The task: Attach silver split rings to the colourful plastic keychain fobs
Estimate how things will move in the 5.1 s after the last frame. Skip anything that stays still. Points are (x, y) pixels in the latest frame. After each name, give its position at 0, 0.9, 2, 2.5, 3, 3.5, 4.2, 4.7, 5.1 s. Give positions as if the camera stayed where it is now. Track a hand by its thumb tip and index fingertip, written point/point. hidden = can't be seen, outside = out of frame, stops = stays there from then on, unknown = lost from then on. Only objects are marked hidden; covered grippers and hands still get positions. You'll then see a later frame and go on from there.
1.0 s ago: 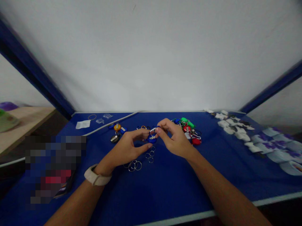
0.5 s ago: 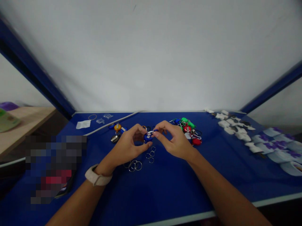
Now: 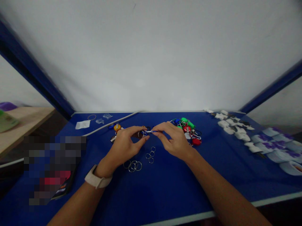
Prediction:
blue plastic keychain fob: (143, 134) (141, 143) stops
small silver split ring: hidden (151, 135) (146, 135) (146, 135) (145, 134) (144, 134) (145, 135) (145, 135) (148, 136)
left hand: (148, 137)/(148, 130) (143, 147)/(148, 140) (149, 140)/(148, 134) (148, 138)/(146, 133) (147, 136)/(145, 136) (146, 135)/(143, 135) (147, 135)/(144, 135) (148, 135)/(144, 135) (149, 138)/(148, 139)
right hand: (155, 132)/(152, 133) (156, 130)/(157, 132) (154, 132)/(153, 134) (154, 132)/(153, 133) (153, 134)/(152, 134) (150, 137)/(148, 138) (147, 140)/(148, 143) (149, 139)/(150, 140) (150, 136)/(151, 138)

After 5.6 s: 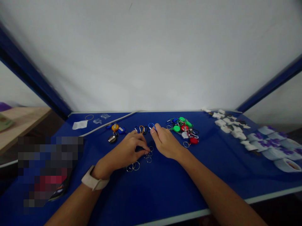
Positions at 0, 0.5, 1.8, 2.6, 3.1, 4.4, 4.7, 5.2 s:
blue plastic keychain fob: (137, 144) (136, 144) (139, 128) (138, 134) hidden hidden hidden hidden
blue and silver metal clip: (152, 127) (150, 133) (153, 130) (148, 131) (146, 135) stops
left hand: (148, 152)/(151, 154) (131, 140)/(140, 136) (141, 128)/(142, 122) (141, 136)/(136, 132) (144, 136)/(143, 138) stops
right hand: (151, 130)/(152, 134) (151, 132)/(152, 136) (153, 131)/(153, 132) (150, 131)/(150, 133) (148, 135)/(149, 137) (148, 140)/(147, 142) (147, 139)/(147, 141) (149, 138)/(148, 139)

